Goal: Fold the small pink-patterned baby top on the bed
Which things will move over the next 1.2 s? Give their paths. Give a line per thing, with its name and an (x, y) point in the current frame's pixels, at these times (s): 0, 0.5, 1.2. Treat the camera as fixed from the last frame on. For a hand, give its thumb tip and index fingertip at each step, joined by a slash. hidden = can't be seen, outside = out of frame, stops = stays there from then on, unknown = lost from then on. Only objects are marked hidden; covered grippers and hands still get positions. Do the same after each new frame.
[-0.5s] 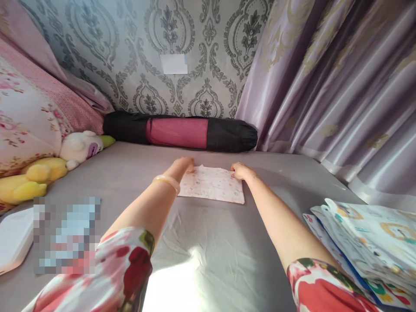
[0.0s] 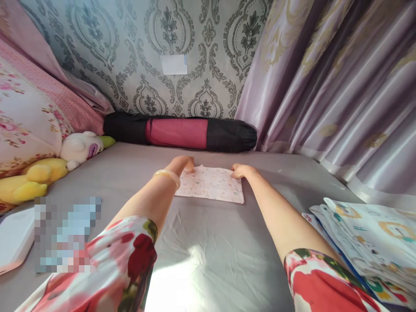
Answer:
small pink-patterned baby top: (209, 184) (211, 177) (213, 211)
right hand: (233, 177)/(231, 174) (240, 167)/(237, 163) (254, 217)/(241, 214)

